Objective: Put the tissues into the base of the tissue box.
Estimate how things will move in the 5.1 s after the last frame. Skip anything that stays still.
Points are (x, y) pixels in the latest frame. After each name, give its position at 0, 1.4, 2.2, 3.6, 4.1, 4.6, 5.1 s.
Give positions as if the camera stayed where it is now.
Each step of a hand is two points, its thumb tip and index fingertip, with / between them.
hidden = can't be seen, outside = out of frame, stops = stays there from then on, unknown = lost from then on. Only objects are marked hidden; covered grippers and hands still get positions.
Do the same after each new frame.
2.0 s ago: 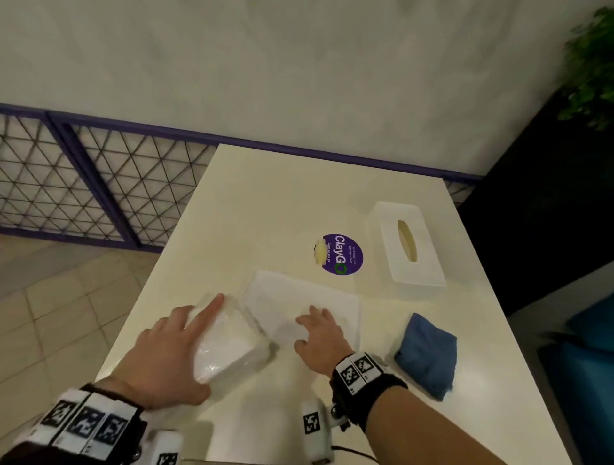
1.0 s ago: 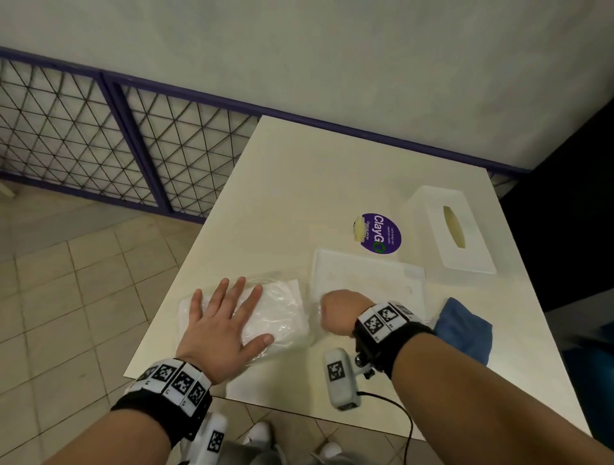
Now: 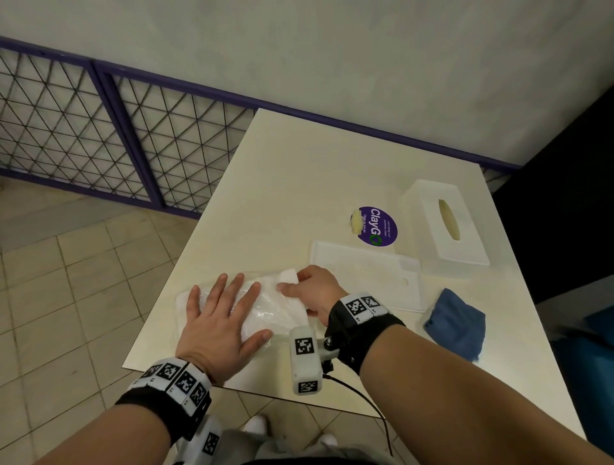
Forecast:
clear plastic tissue wrapper: (251, 307) (217, 287) (217, 287) (217, 287) (244, 281) (222, 291) (220, 293)
stack of white tissues: (284, 299) (405, 266) (399, 266) (372, 272) (374, 278) stops
left hand: (268, 330)/(255, 287) (313, 300)/(269, 223) (354, 279)/(350, 252) (341, 261)/(319, 243) (231, 320)/(215, 241) (226, 334)/(199, 256) (226, 335)/(195, 260)
right hand: (275, 284)/(289, 289) (432, 246)/(446, 235) (439, 253)/(438, 240) (411, 273)/(417, 262) (293, 257)/(281, 254) (255, 266)/(256, 261) (241, 275)/(253, 276)

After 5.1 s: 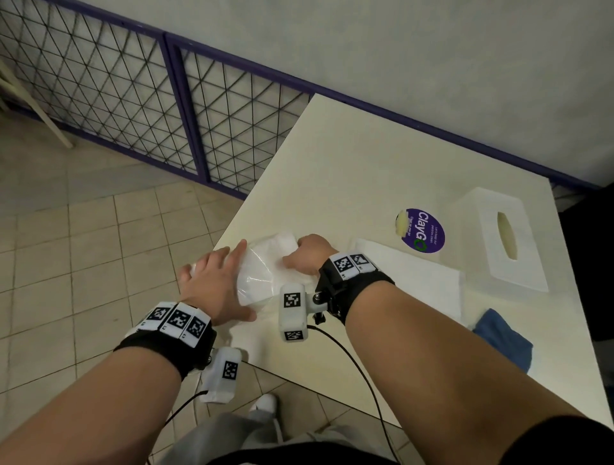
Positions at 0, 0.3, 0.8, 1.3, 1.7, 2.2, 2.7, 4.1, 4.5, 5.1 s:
clear plastic tissue wrapper: (257, 273) (255, 275) (265, 274) (225, 266) (225, 266) (225, 266) (225, 266) (248, 279) (250, 277) (268, 262)
stack of white tissues: (278, 257) (275, 253) (337, 229) (439, 239) (437, 263) (426, 266) (428, 266) (420, 278) stops
stack of white tissues: hidden hidden hidden hidden hidden hidden hidden hidden (276, 258) (349, 222)
left hand: (259, 315)/(239, 238) (260, 315)/(236, 234) (277, 304)/(241, 222) (397, 246)/(383, 223) (389, 264)/(400, 243) (378, 265)/(379, 248) (387, 253)/(375, 241) (255, 318)/(235, 244) (254, 321)/(235, 246) (273, 309)/(224, 265)
right hand: (281, 260)/(292, 262) (283, 257)/(289, 262) (350, 217)/(349, 197) (478, 244)/(481, 225) (454, 292)/(468, 269) (457, 287)/(464, 263) (464, 277)/(483, 260) (277, 272)/(276, 254) (287, 258)/(299, 256) (382, 211)/(387, 200)

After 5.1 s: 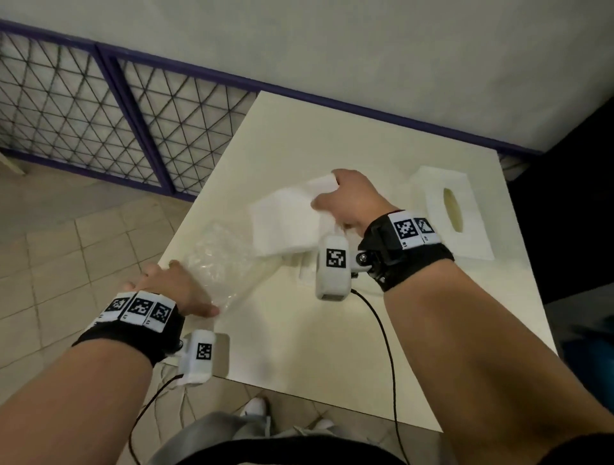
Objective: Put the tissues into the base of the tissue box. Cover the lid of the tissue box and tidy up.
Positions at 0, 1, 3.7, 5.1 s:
clear plastic tissue wrapper: (219, 267) (201, 255) stops
white slotted tissue box lid: (451, 213) (451, 213) hidden (362, 253)
stack of white tissues: (293, 217) (378, 247) (373, 243) (373, 243)
left hand: (222, 314)/(171, 277) (337, 247)/(341, 228) unknown
right hand: (313, 202)/(321, 190) (414, 272)/(423, 244) unknown

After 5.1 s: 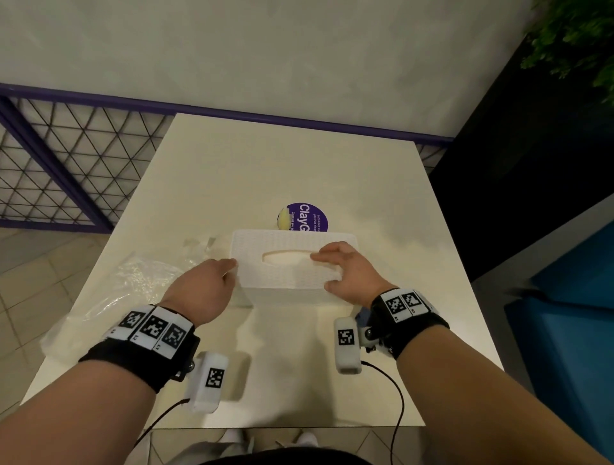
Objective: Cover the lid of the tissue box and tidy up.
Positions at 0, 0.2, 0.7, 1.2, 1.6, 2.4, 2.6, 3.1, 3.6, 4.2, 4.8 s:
clear plastic tissue wrapper: (123, 292) (123, 292) (123, 292) (123, 292) (123, 292) (123, 292) (123, 292) (123, 292) (123, 292) (159, 298) (157, 290)
white slotted tissue box lid: (291, 264) (297, 263) (294, 259) (293, 258) (290, 259) (294, 259) (295, 259) (295, 259) (297, 235) (286, 240) (286, 240)
stack of white tissues: (290, 258) (290, 258) (290, 258) (290, 258) (290, 258) (290, 258) (290, 258) (292, 248) (296, 226) (289, 231) (289, 231)
left hand: (228, 270)/(235, 257) (249, 259)/(235, 233) (257, 264)/(243, 239) (257, 265)/(243, 239) (257, 264)/(243, 238) (258, 266)/(244, 237) (258, 266)/(244, 237) (245, 288)/(246, 278) (252, 259)/(256, 239) (92, 306)/(73, 302) (85, 299)/(80, 306)
right hand: (328, 281)/(314, 254) (352, 241)/(356, 228) (330, 252)/(347, 233) (319, 257)/(321, 260) (295, 259)/(306, 244) (302, 241)/(302, 241) (303, 237)/(301, 235) (344, 281)/(352, 266) (341, 251)/(352, 239) (143, 306)/(180, 329) (157, 274)/(161, 273)

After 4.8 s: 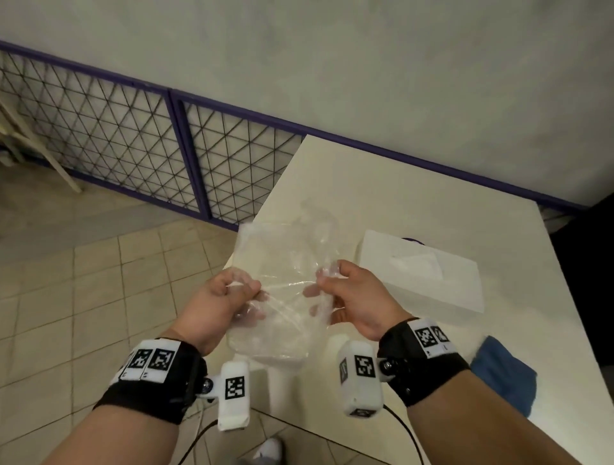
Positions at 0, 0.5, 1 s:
clear plastic tissue wrapper: (283, 288) (375, 274) (390, 283)
left hand: (257, 282)/(254, 287) (353, 270)/(365, 259) (366, 251)/(383, 260)
right hand: (317, 278)/(317, 276) (432, 286)/(426, 269) (452, 306)/(449, 290)

